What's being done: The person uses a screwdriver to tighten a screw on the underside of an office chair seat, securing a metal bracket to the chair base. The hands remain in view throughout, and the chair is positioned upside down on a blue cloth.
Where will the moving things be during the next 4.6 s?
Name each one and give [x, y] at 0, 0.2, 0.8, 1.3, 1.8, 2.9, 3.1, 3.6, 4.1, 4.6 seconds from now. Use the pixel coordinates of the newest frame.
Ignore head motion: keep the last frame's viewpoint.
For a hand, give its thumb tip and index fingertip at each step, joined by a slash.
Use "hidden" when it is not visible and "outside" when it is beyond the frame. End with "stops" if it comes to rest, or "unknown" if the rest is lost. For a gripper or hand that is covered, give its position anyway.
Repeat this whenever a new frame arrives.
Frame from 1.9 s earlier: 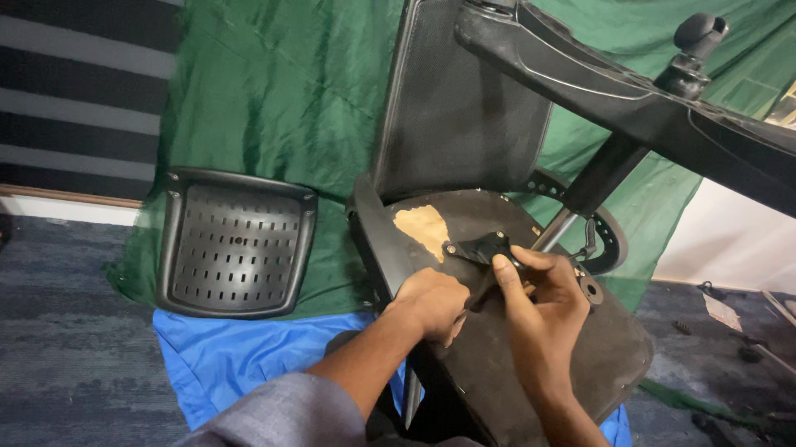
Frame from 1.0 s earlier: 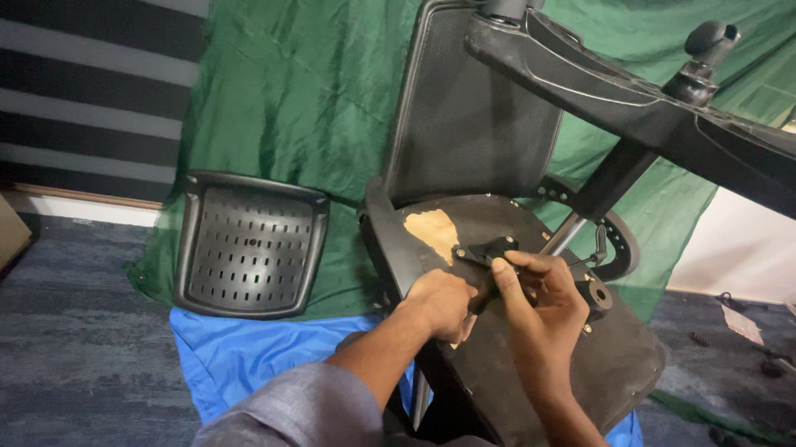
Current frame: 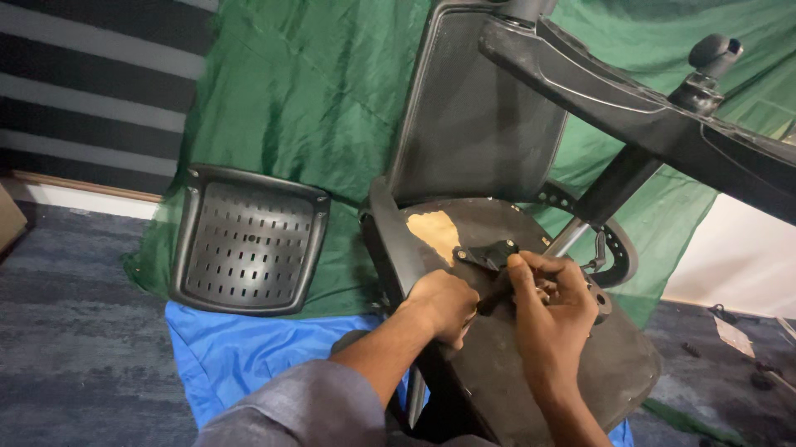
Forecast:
black-handled screwdriver: [488, 300] [485, 299] [488, 299] [483, 298] [487, 302] [487, 298] [492, 296] [491, 291] [486, 285] [486, 284]
left hand: [451, 344]/[454, 334] [447, 344]/[452, 335] [453, 337]/[455, 333] [449, 343]/[453, 333] [449, 346]/[451, 335] [457, 330]/[455, 329] [449, 341]/[452, 335] [449, 343]/[455, 329] [456, 320]/[450, 309] [461, 320]/[447, 306]
right hand: [518, 262]/[524, 265] [514, 266]/[516, 254] [520, 259]/[522, 262] [508, 272]/[511, 260] [509, 265]/[523, 265] [513, 271]/[523, 261] [523, 259]/[529, 247] [519, 254]/[525, 247] [518, 263]/[521, 248] [528, 253]/[529, 244]

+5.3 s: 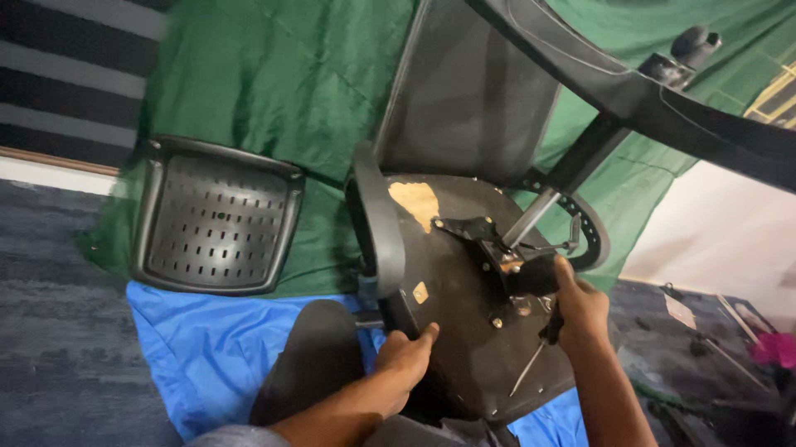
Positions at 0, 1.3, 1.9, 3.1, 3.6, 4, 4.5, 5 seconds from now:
black-handled screwdriver: [545, 339] [527, 331] [470, 270] [453, 262] [461, 260] [470, 282] [463, 261] [461, 263]
left hand: [435, 325]/[414, 348] [421, 322]/[399, 342] [446, 311]/[429, 299] [410, 299]/[418, 294] [421, 297]/[434, 288] [433, 322]/[443, 306] [433, 300]/[435, 289] [427, 299]/[430, 293]
right hand: [561, 259]/[553, 279] [547, 245]/[566, 248] [524, 206]/[516, 206] [478, 229]/[495, 224] [494, 232]/[503, 224] [490, 233]/[499, 223] [499, 228]/[506, 220] [493, 234]/[502, 227]

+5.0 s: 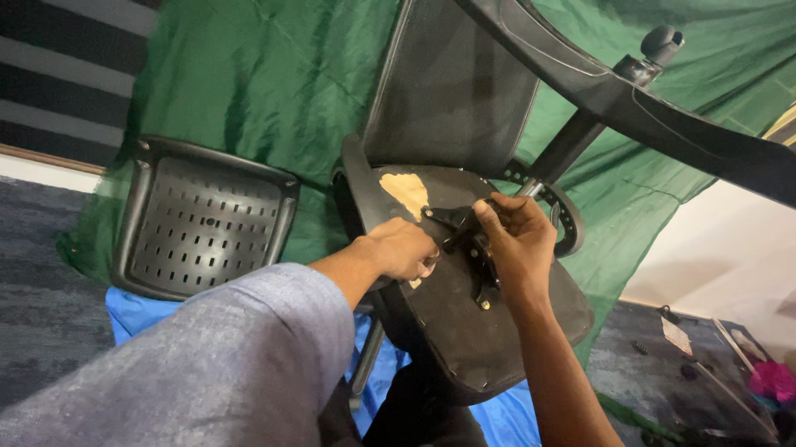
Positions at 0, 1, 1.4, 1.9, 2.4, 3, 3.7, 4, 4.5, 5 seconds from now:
right hand: [481, 207]/[490, 202] [490, 206]/[491, 205] [489, 209]/[502, 196] [493, 212]/[495, 204] [494, 213]/[500, 203] [500, 212]/[502, 206] [493, 215]/[494, 209] [497, 216]/[506, 204] stops

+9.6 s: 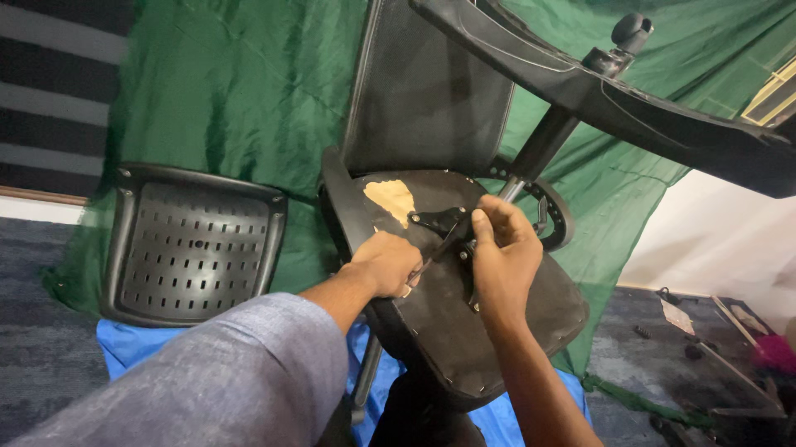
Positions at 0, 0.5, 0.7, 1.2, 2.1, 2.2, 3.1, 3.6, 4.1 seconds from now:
left hand: [403, 291]/[408, 284] [404, 290]/[410, 281] [402, 291]/[409, 279] [402, 292]/[410, 283] [405, 289]/[410, 282] [407, 292]/[408, 284] [428, 269]/[429, 263] [418, 271]/[425, 272] [421, 277]/[427, 273]
right hand: [479, 212]/[483, 201] [482, 215]/[480, 205] [473, 219]/[483, 219] [471, 217]/[476, 215] [472, 216]/[477, 214] [478, 214]/[480, 202] [484, 200]/[490, 186] [476, 208]/[480, 202] [468, 210]/[477, 206]

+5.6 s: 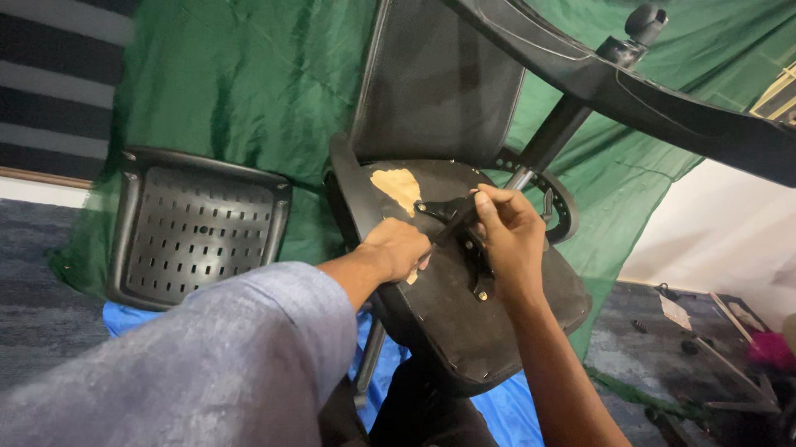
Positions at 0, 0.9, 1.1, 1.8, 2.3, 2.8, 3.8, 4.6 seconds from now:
left hand: [413, 262]/[418, 266] [411, 273]/[413, 271] [417, 267]/[411, 266] [406, 275]/[412, 270] stops
right hand: [482, 198]/[479, 190] [473, 198]/[474, 192] [472, 198]/[476, 199] [472, 195]/[472, 189] [465, 199]/[473, 200] [472, 202]/[479, 198] [475, 210]/[481, 207] [459, 209]/[470, 209]

